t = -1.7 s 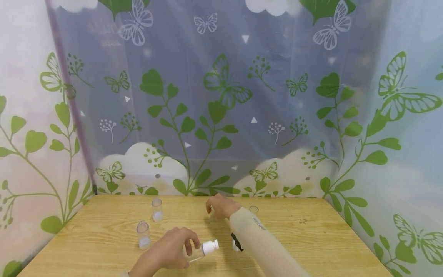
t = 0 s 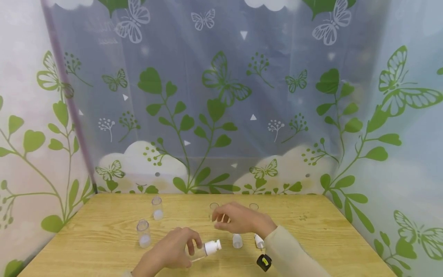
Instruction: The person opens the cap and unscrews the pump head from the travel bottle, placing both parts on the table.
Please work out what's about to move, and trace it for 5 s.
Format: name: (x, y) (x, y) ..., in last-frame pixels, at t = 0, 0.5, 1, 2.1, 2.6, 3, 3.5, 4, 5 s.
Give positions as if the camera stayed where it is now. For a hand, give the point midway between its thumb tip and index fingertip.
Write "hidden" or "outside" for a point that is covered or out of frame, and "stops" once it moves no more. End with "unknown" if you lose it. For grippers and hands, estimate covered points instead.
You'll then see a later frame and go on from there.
right hand: (214, 220) (212, 231) (211, 238) (210, 244) (210, 246) (210, 246) (211, 245) (211, 243) (212, 241)

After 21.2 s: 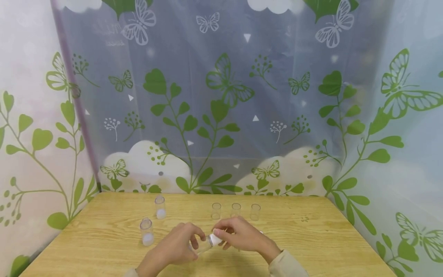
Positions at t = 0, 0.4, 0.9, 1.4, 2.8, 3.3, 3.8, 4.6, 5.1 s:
white pump head: (216, 239) (217, 239) (217, 238) (218, 236) (226, 229) (224, 229) (220, 226) (216, 229) (218, 234)
right hand: (214, 228) (213, 232) (213, 233) (214, 233) (220, 225) (220, 225) (217, 219) (214, 222) (215, 228)

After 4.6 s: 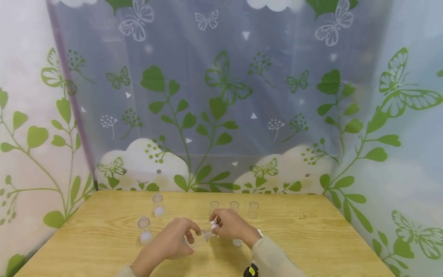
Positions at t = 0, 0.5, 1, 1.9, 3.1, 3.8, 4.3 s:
white pump head: (215, 227) (216, 233) (216, 239) (215, 239) stops
right hand: (212, 221) (213, 226) (212, 230) (211, 230) stops

